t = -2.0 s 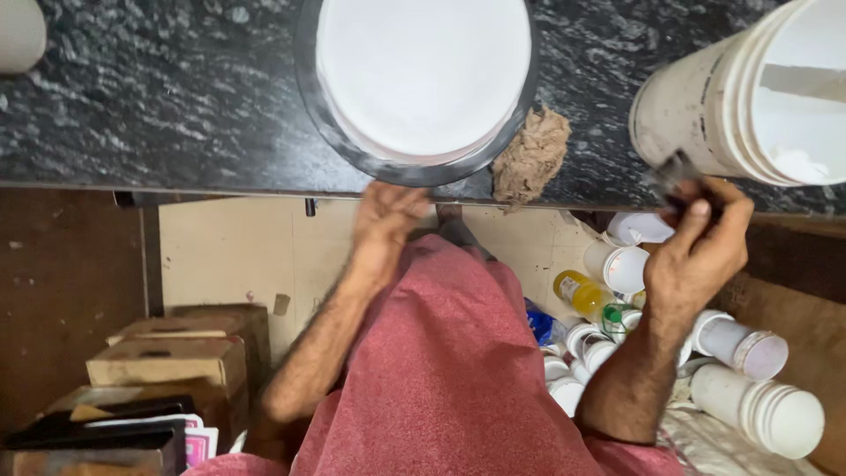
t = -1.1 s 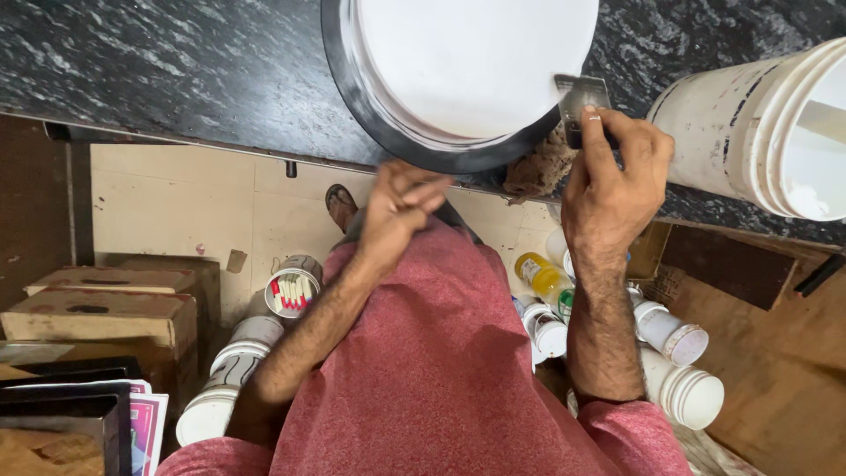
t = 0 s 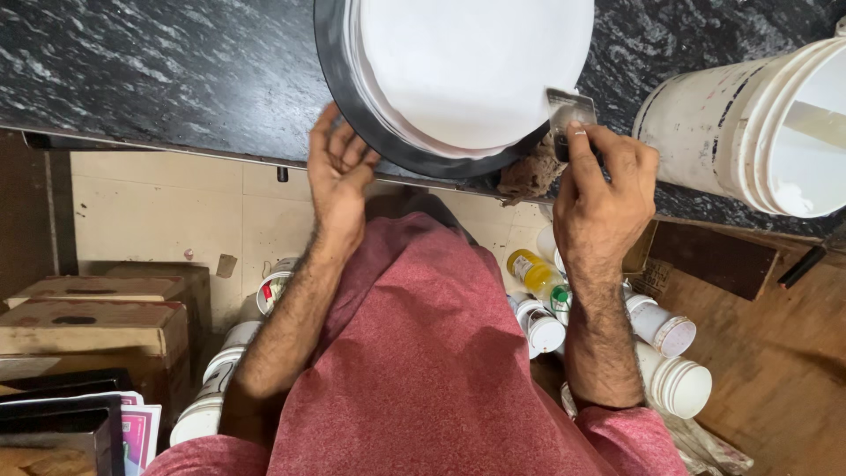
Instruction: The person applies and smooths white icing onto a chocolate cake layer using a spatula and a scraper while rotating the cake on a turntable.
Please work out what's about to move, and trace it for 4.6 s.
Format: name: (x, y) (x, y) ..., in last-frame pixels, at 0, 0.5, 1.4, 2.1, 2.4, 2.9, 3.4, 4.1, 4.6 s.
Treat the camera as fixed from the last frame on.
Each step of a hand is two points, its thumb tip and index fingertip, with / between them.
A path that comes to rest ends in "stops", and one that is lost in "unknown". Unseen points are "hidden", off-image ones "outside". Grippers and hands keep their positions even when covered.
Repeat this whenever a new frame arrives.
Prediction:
metal icing scraper with black grip: (571, 119) (574, 118) (657, 206) (695, 218) (612, 152) (587, 134) (584, 131) stops
white iced round cake: (471, 48) (473, 41) (470, 41) (459, 37) (454, 36) (453, 47) stops
left hand: (375, 178)/(347, 112) (396, 189)/(380, 132) (410, 211)/(408, 166) (385, 205)/(369, 155) (367, 183)/(339, 123) (417, 234)/(428, 180) (432, 248)/(444, 186) (426, 244)/(433, 186) (426, 251)/(442, 190)
right hand: (579, 165)/(572, 131) (581, 166)/(574, 130) (666, 228)/(683, 226) (691, 241)/(704, 219) (605, 189)/(622, 166) (582, 164)/(590, 146) (578, 170)/(588, 144) (576, 166)/(589, 144) (571, 178)/(588, 146)

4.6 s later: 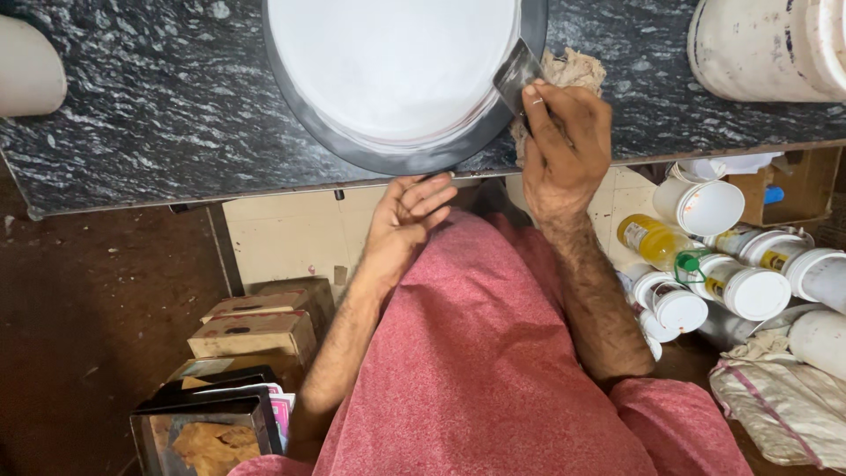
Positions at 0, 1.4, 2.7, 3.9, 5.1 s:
metal icing scraper with black grip: (521, 79) (516, 89) outside (510, 93) (507, 104)
dark round cake turntable: (404, 42) (406, 41) (408, 33) (392, 55) (397, 50)
white iced round cake: (394, 37) (397, 36) (396, 12) (380, 52) (386, 45)
left hand: (423, 237)/(427, 176) (397, 209)/(371, 150) (414, 206)/(403, 170) (406, 227)/(406, 172) (411, 220)/(384, 161)
right hand: (534, 131)/(527, 92) (531, 135)/(526, 100) outside (513, 121)/(521, 92) (514, 142)/(518, 107)

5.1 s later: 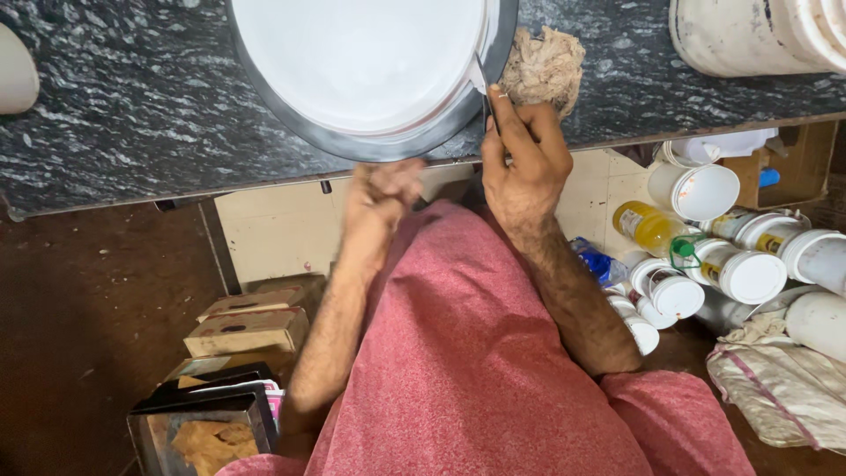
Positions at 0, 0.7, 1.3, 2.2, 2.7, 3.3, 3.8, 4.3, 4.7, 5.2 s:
metal icing scraper with black grip: (484, 82) (704, 92) (820, 108) (646, 73) (552, 54) (464, 80) (471, 89) (470, 90) (466, 94) (453, 112)
dark round cake turntable: (371, 34) (362, 10) (336, 18) (330, 18) (379, 39) (361, 47) (362, 45) (364, 44) (368, 44) (355, 40)
white iced round cake: (360, 29) outside outside outside (360, 29) (335, 43) (346, 41) (349, 40) (346, 39) (336, 37)
left hand: (398, 209)/(368, 151) (357, 203)/(347, 158) (368, 202)/(359, 162) (398, 204)/(381, 159) (333, 179)/(314, 145) (400, 223)/(388, 163) (360, 196)/(330, 147) (354, 187)/(324, 139) (385, 212)/(373, 150) (395, 221)/(384, 163)
right hand: (494, 122)/(494, 85) (727, 151)/(730, 121) (830, 138)/outside (733, 138)/outside (558, 98)/(558, 83) (469, 116)/(476, 90) (475, 127)/(483, 101) (476, 131)/(482, 107) (474, 133)/(477, 109) (470, 148)/(472, 122)

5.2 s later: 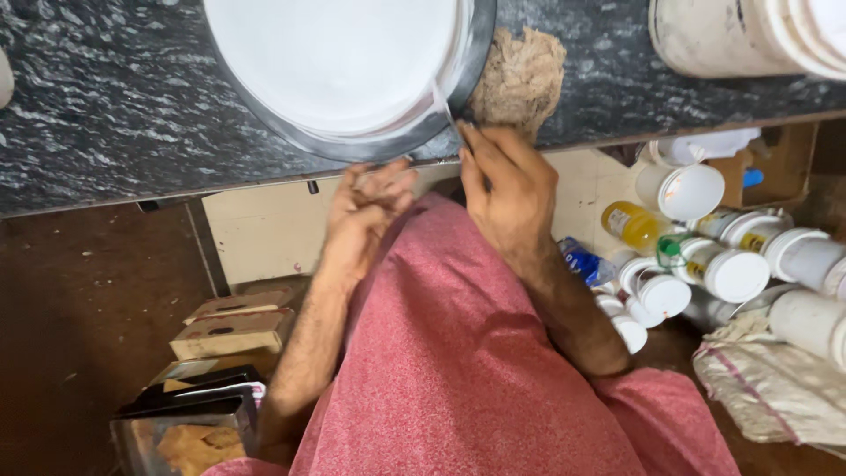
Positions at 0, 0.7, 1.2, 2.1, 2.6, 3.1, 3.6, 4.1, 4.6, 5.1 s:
metal icing scraper with black grip: (447, 111) (532, 44) (528, 63) (505, 148) outside (805, 146) (772, 149) (581, 151) (627, 88) outside
dark round cake turntable: (352, 37) (368, 29) (376, 35) (369, 5) outside outside stops
white iced round cake: (333, 32) (357, 21) (372, 26) outside outside outside stops
crumpled beige cloth: (520, 81) (520, 81) (520, 81) (520, 81) (520, 81) (520, 81) (577, 96) (627, 110) (491, 152) (510, 245)
left hand: (386, 220)/(376, 162) (254, 103)/(245, 59) (422, 226)/(436, 171) (387, 173)/(376, 145) (375, 163)/(332, 99) (406, 137)/(368, 108) (524, 136)/(533, 76) (582, 122)/(552, 106) (495, 136)/(470, 129) (578, 261)/(594, 189)
right hand: (462, 147)/(465, 121) (524, 39)/(529, 25) (520, 61)/(527, 47) (507, 148)/(507, 132) (818, 124)/outside (802, 168)/(840, 128) (795, 175)/(825, 132) (594, 155)/(588, 145) (641, 98)/(644, 91) (559, 151)/(544, 142)

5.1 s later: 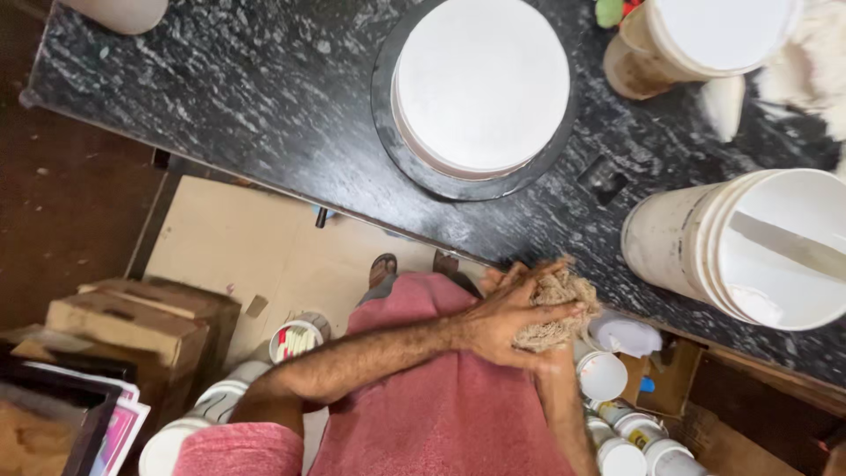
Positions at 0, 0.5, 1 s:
crumpled beige cloth: (555, 307) (492, 332) (513, 304)
left hand: (541, 364)/(571, 311) (520, 323)/(516, 293) (516, 338)/(518, 289)
right hand: (548, 277)/(533, 268) (476, 318)/(504, 295) (530, 315)/(542, 292)

